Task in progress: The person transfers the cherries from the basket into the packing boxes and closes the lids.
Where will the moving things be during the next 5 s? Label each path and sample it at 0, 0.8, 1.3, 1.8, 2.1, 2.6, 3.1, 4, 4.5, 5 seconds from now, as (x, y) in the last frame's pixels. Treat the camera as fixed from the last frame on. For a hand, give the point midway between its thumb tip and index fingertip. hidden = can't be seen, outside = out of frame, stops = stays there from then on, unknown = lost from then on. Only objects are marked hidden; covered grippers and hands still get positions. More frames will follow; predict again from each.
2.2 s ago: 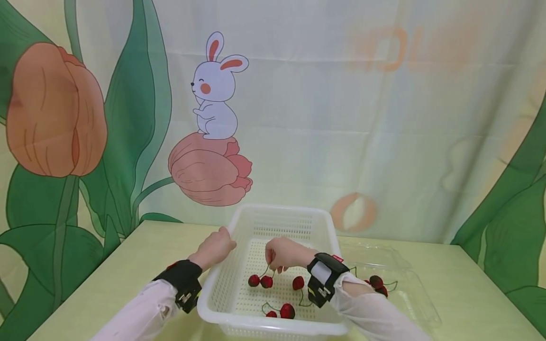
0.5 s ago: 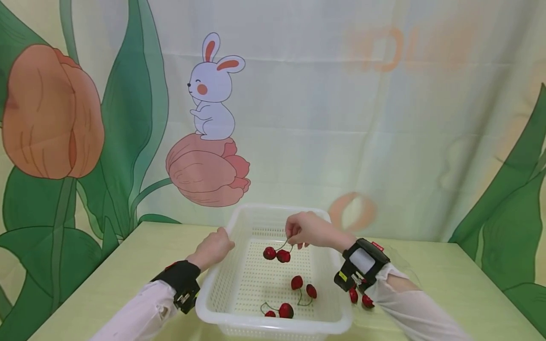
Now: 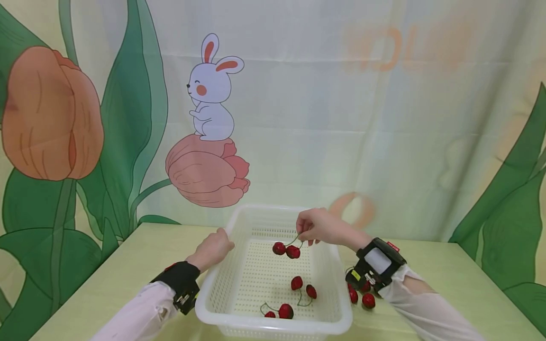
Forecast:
pair of red cherries: (286, 250) (317, 241) (335, 239) (351, 244) (361, 254) (373, 271) (380, 282) (387, 301) (386, 307) (386, 309)
right hand: (291, 229) (319, 222) (336, 220) (350, 224) (356, 233) (366, 247) (371, 258) (373, 270) (371, 274) (370, 278)

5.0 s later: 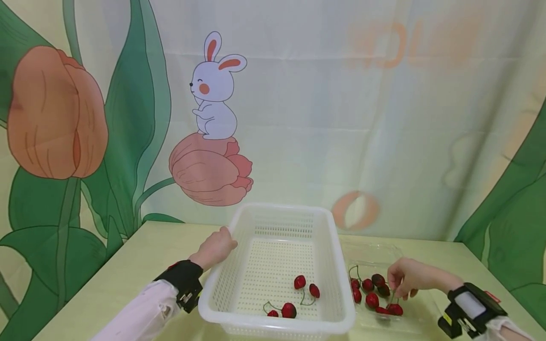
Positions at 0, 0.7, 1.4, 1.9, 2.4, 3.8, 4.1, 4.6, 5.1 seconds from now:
right hand: (374, 279) (373, 280) (376, 272) (367, 258) (358, 248) (310, 231) (299, 235) (289, 249) (286, 256)

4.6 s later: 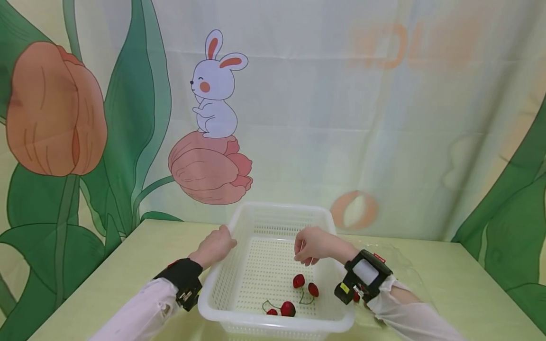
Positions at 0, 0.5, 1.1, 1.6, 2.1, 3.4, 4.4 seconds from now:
right hand: (288, 248) (286, 254) (283, 268) (287, 275) (289, 283) (291, 277) (291, 263)

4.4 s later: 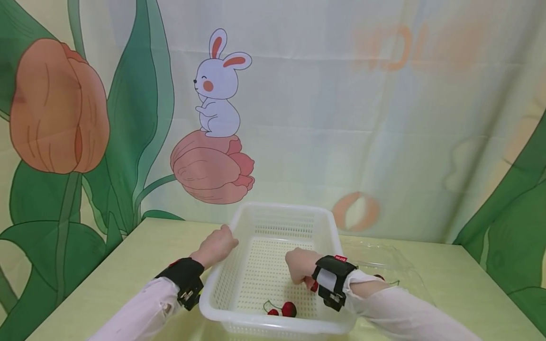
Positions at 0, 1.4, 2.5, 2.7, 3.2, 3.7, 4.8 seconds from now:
pair of oval red cherries: (311, 284) (296, 274) (299, 260) (301, 256) (304, 252) (311, 247) (334, 236)
right hand: (292, 263) (293, 251) (296, 239) (297, 237) (300, 234) (308, 230) (330, 220)

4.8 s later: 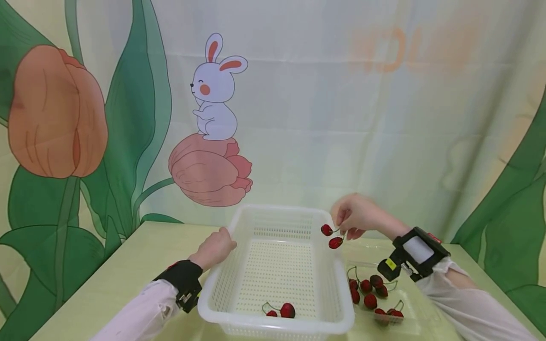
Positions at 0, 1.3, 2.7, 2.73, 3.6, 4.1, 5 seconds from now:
pair of oval red cherries: (331, 237) (374, 251) (403, 283) (402, 283) (400, 295) (400, 299) (402, 300)
right hand: (327, 221) (363, 235) (384, 261) (384, 261) (382, 270) (381, 275) (372, 278)

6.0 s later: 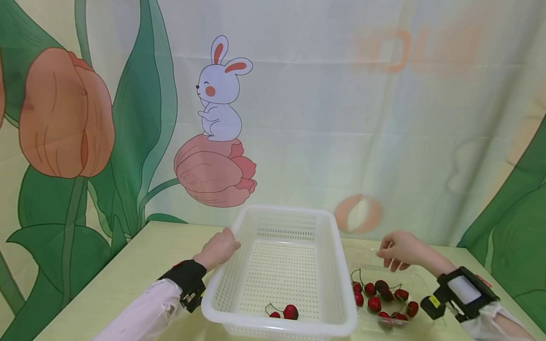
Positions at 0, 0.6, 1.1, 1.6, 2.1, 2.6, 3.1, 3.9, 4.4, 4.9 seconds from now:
right hand: (360, 246) (337, 231) (312, 225) (287, 232) (272, 243) (265, 261) (264, 276) (265, 291) (269, 289) (270, 282)

